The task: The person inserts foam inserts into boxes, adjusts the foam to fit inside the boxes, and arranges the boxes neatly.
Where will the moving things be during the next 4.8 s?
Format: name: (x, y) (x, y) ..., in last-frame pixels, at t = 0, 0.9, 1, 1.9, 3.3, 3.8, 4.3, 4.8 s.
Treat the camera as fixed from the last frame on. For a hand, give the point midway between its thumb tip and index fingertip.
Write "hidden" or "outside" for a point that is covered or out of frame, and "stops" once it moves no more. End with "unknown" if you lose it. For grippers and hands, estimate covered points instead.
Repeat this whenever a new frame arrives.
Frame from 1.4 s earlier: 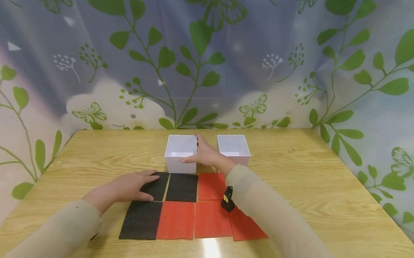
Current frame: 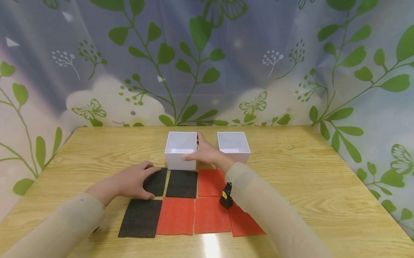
black foam square: (150, 182) (147, 161) (150, 160) (171, 152) (180, 149) hidden hidden hidden
left hand: (161, 180) (157, 161) (159, 160) (180, 155) (190, 152) unknown

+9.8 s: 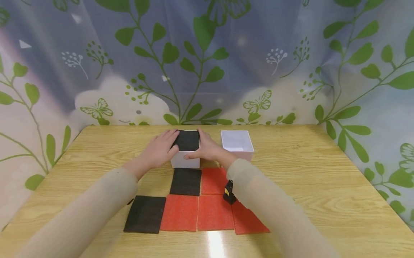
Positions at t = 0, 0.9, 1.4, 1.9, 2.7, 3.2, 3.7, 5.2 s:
left hand: (182, 138) (180, 136) (190, 137) (194, 137) (201, 146) (196, 147) (199, 154) (196, 156)

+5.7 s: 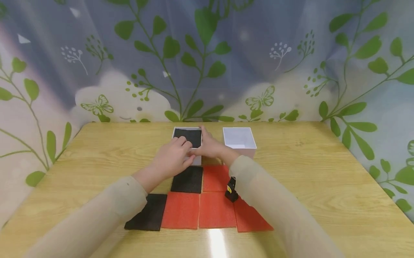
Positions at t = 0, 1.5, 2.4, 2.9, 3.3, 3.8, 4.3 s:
left hand: (192, 153) (192, 147) (187, 135) (199, 136) (197, 141) (196, 152) (199, 151)

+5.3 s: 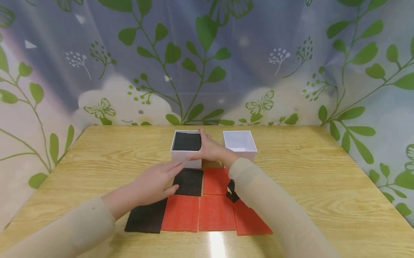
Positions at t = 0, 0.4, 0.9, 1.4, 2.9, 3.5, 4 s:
black foam square: (146, 214) (146, 214) (146, 214) (146, 214) (147, 207) (158, 190) (168, 179)
left hand: (184, 173) (172, 182) (166, 194) (161, 212) (161, 203) (172, 188) (180, 178)

